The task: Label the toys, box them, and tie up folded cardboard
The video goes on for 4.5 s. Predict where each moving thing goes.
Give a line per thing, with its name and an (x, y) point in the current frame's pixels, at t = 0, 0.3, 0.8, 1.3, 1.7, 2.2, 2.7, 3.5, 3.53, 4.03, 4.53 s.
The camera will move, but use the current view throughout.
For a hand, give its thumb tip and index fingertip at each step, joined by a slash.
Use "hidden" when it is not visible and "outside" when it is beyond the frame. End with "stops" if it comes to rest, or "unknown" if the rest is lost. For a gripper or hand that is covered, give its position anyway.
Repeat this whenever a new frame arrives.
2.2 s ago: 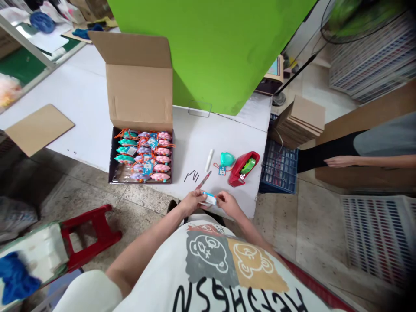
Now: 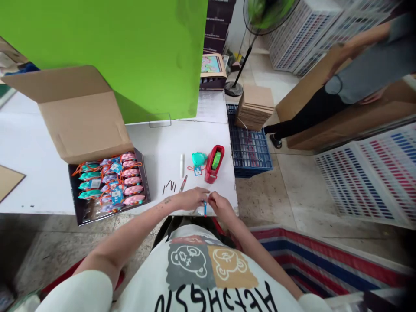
blue and white label tag: (203, 207) (199, 214) (193, 212) (197, 214) (188, 198) (187, 197) (187, 195) (185, 209) (185, 209) (188, 214) (197, 212)
left hand: (204, 203)/(208, 203) (198, 210)/(200, 212) (189, 210)/(190, 210) (195, 211)/(193, 210) (186, 197)/(186, 195) (189, 198)/(188, 194) (187, 200)/(189, 193) (185, 205)/(189, 205) (185, 205)/(189, 205) (185, 203)/(188, 206) (163, 210)/(163, 202)
right hand: (210, 200)/(210, 202) (203, 206)/(200, 208) (205, 200)/(203, 202) (213, 189)/(214, 189) (204, 195)/(204, 194) (194, 196)/(192, 197) (193, 195)/(189, 196) (187, 207)/(188, 207) (187, 207)/(187, 208) (189, 208)/(190, 211) (197, 207)/(200, 210)

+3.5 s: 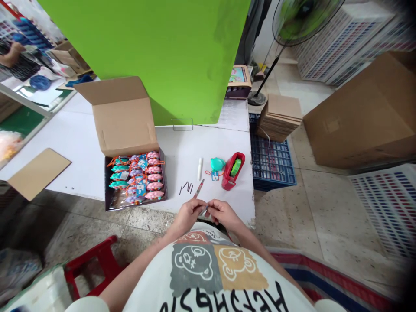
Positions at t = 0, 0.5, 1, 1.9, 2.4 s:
blue and white label tag: (203, 211) (206, 215) (215, 215) (225, 219) hidden
left hand: (203, 207)/(207, 207) (205, 205)/(207, 208) (179, 209)/(180, 202) (195, 222)/(197, 220) (200, 199)/(203, 195)
right hand: (206, 208)/(205, 210) (208, 209)/(208, 213) (215, 211)/(217, 215) (228, 217)/(227, 221) unknown

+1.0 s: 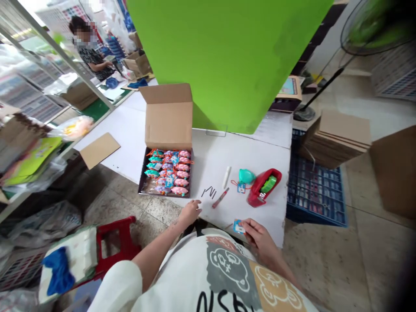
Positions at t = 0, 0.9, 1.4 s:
blue and white label tag: (239, 227) (248, 235) hidden
left hand: (200, 210)/(201, 203) (213, 227)/(214, 226) (221, 206)/(225, 203)
right hand: (241, 222)/(241, 227) (253, 234)/(250, 237) unknown

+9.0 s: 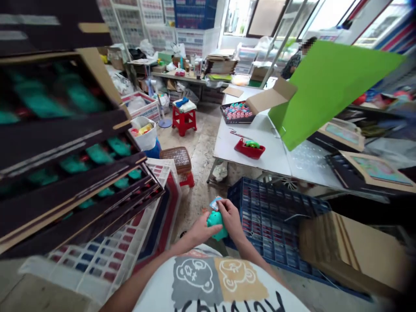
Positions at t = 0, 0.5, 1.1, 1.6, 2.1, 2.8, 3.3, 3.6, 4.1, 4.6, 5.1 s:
blue and white label tag: (215, 204) (218, 150) (243, 129) (245, 125) (235, 128) (227, 108) (234, 108) (235, 113) hidden hidden hidden
teal toy with orange loop: (217, 224) (220, 161) (240, 135) (239, 122) (230, 115) (221, 106) (227, 106) (234, 110) (232, 116) (234, 116) (237, 116)
left hand: (221, 227)/(219, 217) (223, 159)/(219, 161) (239, 130)/(238, 136) (241, 117)/(237, 122) unknown
right hand: (217, 202)/(216, 206) (220, 148)/(219, 152) (245, 128)/(243, 131) (247, 124)/(244, 127) (238, 127)/(236, 129) (228, 107)/(226, 108) (235, 107)/(234, 110) (236, 112)/(233, 113) (235, 117)/(233, 117) stops

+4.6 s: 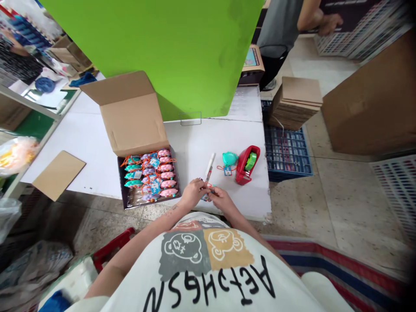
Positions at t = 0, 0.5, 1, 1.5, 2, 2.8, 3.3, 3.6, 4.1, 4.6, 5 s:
blue and white label tag: hidden hidden hidden hidden hidden (206, 208) (189, 196) (159, 204) (123, 208) hidden hidden
teal toy with orange loop: (206, 197) (204, 190) (207, 191) (208, 195) (206, 197) (203, 207) (189, 196) (174, 210) (143, 211) (130, 189) (133, 194)
left hand: (208, 190)/(207, 191) (210, 202)/(213, 203) (208, 202)/(216, 203) (207, 193)/(205, 192) (204, 195)/(201, 194) (205, 200)/(204, 200) (171, 186)/(169, 188) (145, 192)/(146, 196) (122, 214)/(131, 209) (110, 181)/(113, 175) (119, 198)/(123, 196)
right hand: (207, 192)/(206, 191) (208, 193)/(209, 194) (210, 193)/(211, 194) (210, 192)/(210, 192) (206, 195)/(205, 197) (207, 198)/(206, 200) (201, 195)/(191, 185) (171, 206)/(167, 199) (125, 207)/(134, 205) (125, 191)/(123, 187) (126, 196)/(125, 195)

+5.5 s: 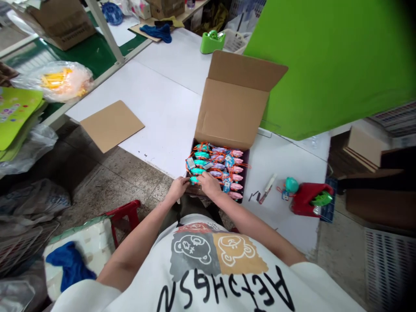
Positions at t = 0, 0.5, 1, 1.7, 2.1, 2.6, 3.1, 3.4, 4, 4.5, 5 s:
teal toy with orange loop: (291, 185) (286, 181) (288, 174) (216, 200) (195, 188) (193, 188) (192, 188) (192, 189) (197, 190) stops
left hand: (187, 183)/(189, 180) (197, 190)/(198, 187) (246, 202)/(244, 200) (213, 186)/(211, 190) (188, 182)/(184, 183) (185, 184)/(181, 185) (187, 186)/(183, 188) (186, 183)/(183, 186) (189, 164)/(185, 162) (211, 174)/(213, 172) (207, 196)/(207, 198)
right hand: (198, 181)/(195, 181) (282, 179)/(291, 175) (292, 173)/(291, 170) (217, 199)/(213, 191) (199, 190)/(197, 186) (197, 191)/(194, 187) (195, 190)/(193, 191) (197, 191)/(194, 189) (218, 190)/(214, 186) (220, 202)/(215, 199) (243, 212)/(239, 215)

